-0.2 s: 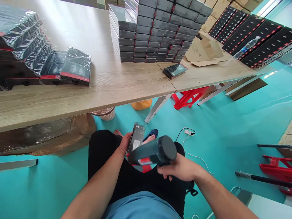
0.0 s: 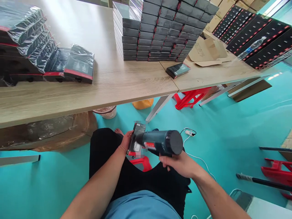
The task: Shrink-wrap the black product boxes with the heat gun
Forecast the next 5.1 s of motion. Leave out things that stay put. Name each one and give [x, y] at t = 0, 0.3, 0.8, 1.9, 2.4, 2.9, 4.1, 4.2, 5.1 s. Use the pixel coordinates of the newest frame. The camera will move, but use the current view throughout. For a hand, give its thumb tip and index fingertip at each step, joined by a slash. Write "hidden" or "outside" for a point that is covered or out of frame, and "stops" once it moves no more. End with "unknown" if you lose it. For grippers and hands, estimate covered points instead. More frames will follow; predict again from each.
black heat gun: [162, 143] [164, 136] [165, 151] [167, 148] [171, 145] [177, 142] [174, 150] [176, 149] [169, 140]
black product box in plastic film: [136, 139] [137, 140] [136, 137] hidden [131, 134] [131, 135] [133, 137] [133, 137] [136, 136]
right hand: [159, 163]/[160, 163] [159, 151]/[159, 153] [165, 170]/[166, 169] [161, 162]/[158, 162] [167, 156]/[163, 154] [173, 151]/[169, 149] [170, 162]/[167, 163] [171, 159]/[168, 159] [168, 152]/[164, 151]

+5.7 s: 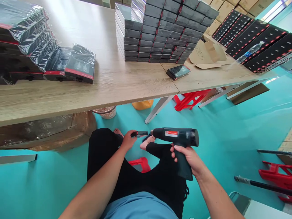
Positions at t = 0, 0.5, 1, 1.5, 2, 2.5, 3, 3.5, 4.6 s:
black heat gun: [177, 137] [184, 140] [168, 135] [177, 134] [172, 136] [166, 145] [165, 131] [163, 130] [167, 145]
black product box in plastic film: [140, 134] [141, 134] [137, 136] [141, 134] [137, 132] [133, 137] [134, 141] [137, 143] [130, 137]
left hand: [137, 138]/[137, 132] [138, 137]/[139, 133] [136, 139]/[141, 135] [135, 138]/[138, 132] [135, 136]/[136, 131] [129, 132]/[129, 131] [134, 129]/[141, 132] [136, 131]/[143, 133] [124, 131]/[127, 133]
right hand: [175, 146]/[172, 146] [183, 149]/[179, 148] [169, 146]/[167, 148] [170, 144]/[168, 144] [171, 145]/[168, 144] [164, 160]/[161, 159] [162, 141]/[161, 144] [160, 140]/[159, 142] [160, 159]/[157, 158]

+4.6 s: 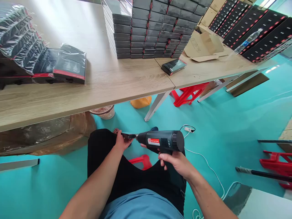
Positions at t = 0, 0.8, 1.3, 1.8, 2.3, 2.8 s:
black heat gun: [163, 141] [155, 143] [164, 142] [171, 136] [162, 142] [161, 146]
left hand: [122, 130]/[124, 132] [126, 128]/[122, 130] [124, 128]/[125, 132] [123, 128]/[127, 130] [131, 135]/[129, 133] [128, 127]/[136, 131]
right hand: [157, 155]/[154, 155] [152, 157]/[153, 157] [162, 154]/[161, 153] [165, 147]/[163, 147] [162, 155]/[160, 154] [166, 157]/[164, 158]

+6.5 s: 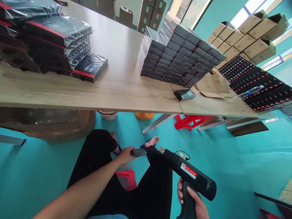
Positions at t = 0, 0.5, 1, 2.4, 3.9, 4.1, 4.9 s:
black heat gun: [191, 175] [176, 158] [173, 160] [169, 173] [152, 147] [157, 166] [168, 159]
black product box in plastic film: hidden [138, 149] [139, 152] [128, 146] hidden hidden [130, 153]
right hand: [188, 187]/[181, 182] [172, 172]/[169, 170] [170, 172]/[166, 172] [171, 190]/[165, 186] [148, 161]/[149, 160] [153, 181]/[155, 183] [164, 167]/[160, 166]

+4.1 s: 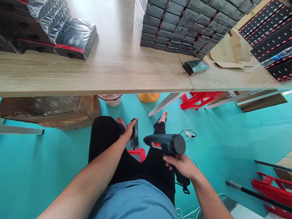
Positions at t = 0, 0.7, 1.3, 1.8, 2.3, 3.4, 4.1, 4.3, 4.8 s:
black heat gun: [167, 144] [177, 138] [167, 143] [182, 135] [166, 132] [159, 143] [168, 141] [171, 135] [165, 142]
black product box in plastic film: hidden [138, 134] [137, 129] [140, 134] [138, 137] [138, 128] stops
right hand: [164, 157]/[165, 158] [174, 145]/[169, 144] [167, 153]/[163, 151] [179, 143]/[174, 140] [166, 142]/[162, 140] [160, 156]/[159, 156] [167, 154]/[166, 153] [167, 151]/[167, 151] [163, 157]/[163, 157]

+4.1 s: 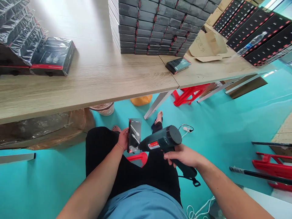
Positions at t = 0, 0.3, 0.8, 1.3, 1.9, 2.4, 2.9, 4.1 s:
black heat gun: [162, 141] [164, 135] [159, 142] [160, 145] [161, 150] [162, 149] [167, 130] [152, 142]
right hand: [163, 154]/[162, 153] [162, 151]/[163, 151] [159, 158]/[159, 158] [160, 157]/[159, 158] [161, 163]/[163, 163] [160, 168]/[160, 167] [161, 140]/[159, 140] [154, 155]/[156, 154]

